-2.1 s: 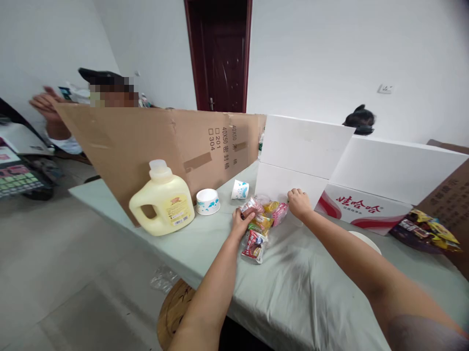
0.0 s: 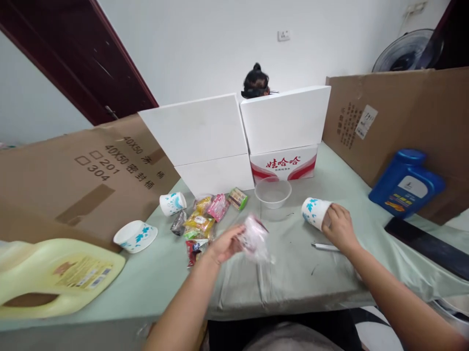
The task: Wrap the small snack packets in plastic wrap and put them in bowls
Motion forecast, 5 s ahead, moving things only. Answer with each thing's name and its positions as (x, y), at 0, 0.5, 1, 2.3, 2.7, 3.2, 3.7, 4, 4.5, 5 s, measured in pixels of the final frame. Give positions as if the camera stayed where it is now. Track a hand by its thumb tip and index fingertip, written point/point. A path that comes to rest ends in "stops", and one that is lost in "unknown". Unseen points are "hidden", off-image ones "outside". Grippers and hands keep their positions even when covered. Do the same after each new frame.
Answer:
white paper bowl with blue pattern: (316, 213) (306, 201) stops
brown snack packet: (253, 237) (280, 241) (279, 242) (279, 251) (279, 251) (279, 251) (279, 251) (279, 251) (269, 192) (269, 192)
clear plastic wrap sheet: (256, 242) (279, 246) (279, 245) (279, 261) (277, 264) (268, 259) (278, 268) (275, 261) (275, 261) (273, 250)
white pen-shaped knife: (325, 247) (326, 245) (284, 245) (342, 240) stops
left hand: (246, 227)/(247, 229) (265, 251)/(263, 236) (270, 249)/(272, 250) (259, 291)/(258, 289) (254, 264)/(261, 252) (238, 229)/(237, 228) (275, 268)/(276, 236) (275, 265)/(278, 245) (270, 189)/(266, 180) (246, 242)/(248, 240)
right hand: (321, 218)/(322, 207) (326, 242)/(321, 230) (297, 250)/(288, 246) (336, 262)/(327, 269) (301, 260)/(294, 244) (311, 284)/(305, 288) (292, 267)/(289, 236) (291, 277)/(289, 237) (292, 276)/(289, 240) (297, 269)/(293, 247)

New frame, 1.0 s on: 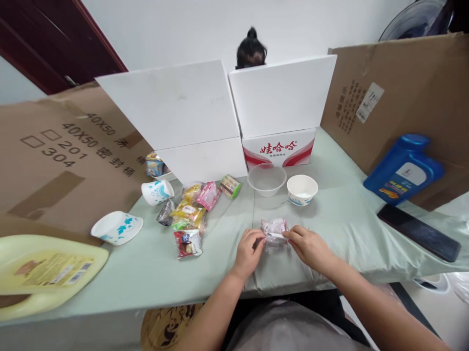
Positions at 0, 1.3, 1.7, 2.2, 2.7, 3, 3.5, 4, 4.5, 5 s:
brown snack packet: (274, 231) (274, 239) (274, 239) (274, 239) (274, 239) (274, 239) (263, 180) stops
clear plastic wrap sheet: (274, 235) (273, 252) (272, 256) (263, 254) (273, 260) (270, 254) (270, 254) (268, 243) (272, 247) (274, 237)
white pen-shaped knife: (278, 235) (340, 230) stops
left hand: (264, 239)/(267, 239) (252, 280)/(252, 278) (248, 253)/(255, 241) (230, 220)/(229, 219) (269, 256)/(270, 225) (269, 254)/(273, 234) (265, 177)/(260, 166) (239, 232)/(242, 230) (238, 287)/(241, 291) (243, 228)/(243, 225)
right hand: (292, 239)/(283, 235) (331, 250)/(321, 257) (296, 249)/(289, 233) (305, 272)/(299, 275) (287, 255)/(284, 225) (285, 264)/(284, 226) (285, 263)/(283, 228) (292, 258)/(288, 236) (311, 280)/(312, 283) (303, 228)/(300, 223)

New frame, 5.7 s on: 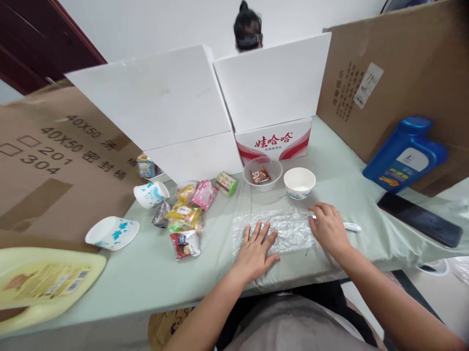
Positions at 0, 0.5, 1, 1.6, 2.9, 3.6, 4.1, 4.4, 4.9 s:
clear plastic wrap sheet: (278, 232) (274, 234) (273, 235) (270, 233) (286, 254) (267, 237) (271, 236) (265, 229) (266, 230)
left hand: (278, 256)/(277, 231) (263, 260)/(260, 233) (235, 259)/(242, 257) (234, 237)/(238, 231) (285, 271)/(287, 256) (276, 281)/(278, 256) (264, 237)/(266, 234) (260, 234)/(263, 229) (257, 236)/(269, 228)
right hand: (310, 216)/(306, 207) (298, 253)/(292, 226) (317, 248)/(311, 247) (300, 215)/(301, 216) (321, 278)/(307, 283) (265, 220)/(261, 214) (272, 214)/(267, 208) (272, 234)/(269, 234) (274, 239)/(275, 240)

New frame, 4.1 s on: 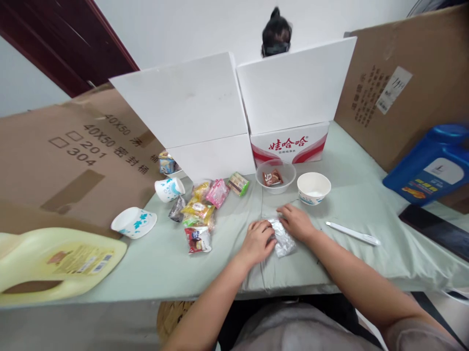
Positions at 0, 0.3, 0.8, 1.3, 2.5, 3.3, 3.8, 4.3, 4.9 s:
red and white snack packet: (198, 239) (198, 239) (198, 239) (198, 239) (198, 239) (205, 235) (261, 237) (272, 240) (270, 242)
clear plastic wrap sheet: (282, 239) (276, 232) (277, 232) (278, 224) (295, 184) (308, 190) (317, 194) stops
clear plastic wrap sheet: hidden hidden hidden hidden hidden (206, 239) (263, 237) (273, 238) (270, 239)
white pen-shaped knife: (353, 233) (353, 233) (353, 233) (353, 233) (353, 233) (353, 233) (335, 228) (281, 245) (343, 241)
left hand: (275, 240)/(276, 236) (271, 237)/(273, 231) (268, 238)/(279, 231) (265, 240)/(275, 219) (266, 236)/(270, 236) (206, 231)/(204, 222) (259, 243)/(253, 240) (271, 251)/(265, 246) (258, 238)/(260, 240)
right hand: (284, 217)/(278, 211) (283, 237)/(280, 237) (286, 243)/(286, 244) (282, 217)/(284, 219) (299, 188)/(294, 189) (316, 190)/(316, 188) (339, 232)/(332, 226) (289, 246)/(278, 243) (302, 240)/(297, 234)

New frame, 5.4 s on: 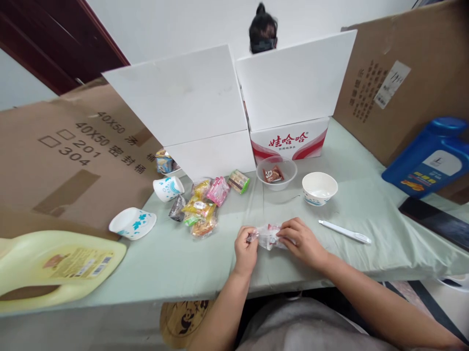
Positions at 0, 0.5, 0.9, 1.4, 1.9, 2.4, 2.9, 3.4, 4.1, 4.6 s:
red and white snack packet: (269, 237) (283, 232) (285, 238) (288, 245) (288, 245) (288, 245) (285, 199) (279, 180) stops
clear plastic wrap sheet: (267, 237) (278, 227) (278, 236) (278, 250) (295, 268) (296, 260) (296, 260) (296, 260) (277, 256) (274, 256)
left hand: (255, 236)/(257, 234) (245, 231)/(237, 224) (244, 246)/(249, 246) (255, 280)/(263, 276) (285, 252)/(289, 227) (282, 259)/(278, 228) (286, 269)/(274, 224) (285, 267)/(276, 227) (243, 229)/(245, 222) (244, 265)/(243, 257)
right hand: (280, 238)/(276, 237) (325, 221)/(322, 215) (318, 241)/(307, 237) (329, 253)/(319, 256) (332, 299)/(323, 307) (306, 240)/(302, 227) (293, 207)/(283, 193) (285, 186)/(278, 183) (308, 243)/(297, 234) (318, 278)/(308, 270)

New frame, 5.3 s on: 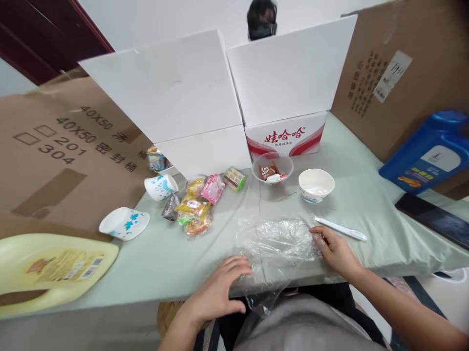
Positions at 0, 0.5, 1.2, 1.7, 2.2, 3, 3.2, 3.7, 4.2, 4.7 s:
clear plastic wrap sheet: (277, 250) (279, 239) (277, 237) (275, 235) (280, 235) (280, 236) (282, 239) (288, 238) (286, 239) (288, 235)
left hand: (245, 306)/(252, 276) (240, 246)/(242, 256) (241, 247)/(248, 248) (242, 244)/(246, 229) (276, 246)/(274, 227) (264, 263)/(262, 238) (249, 276)/(254, 263) (243, 247)/(247, 245) (249, 237)/(248, 228) (275, 255)/(270, 237)
right hand: (316, 236)/(310, 233) (317, 227)/(313, 227) (312, 231)/(302, 223) (307, 209)/(306, 209) (305, 210)/(307, 210) (305, 263)/(295, 234) (326, 275)/(313, 251) (330, 240)/(324, 241) (312, 223)/(311, 218) (316, 260)/(312, 226)

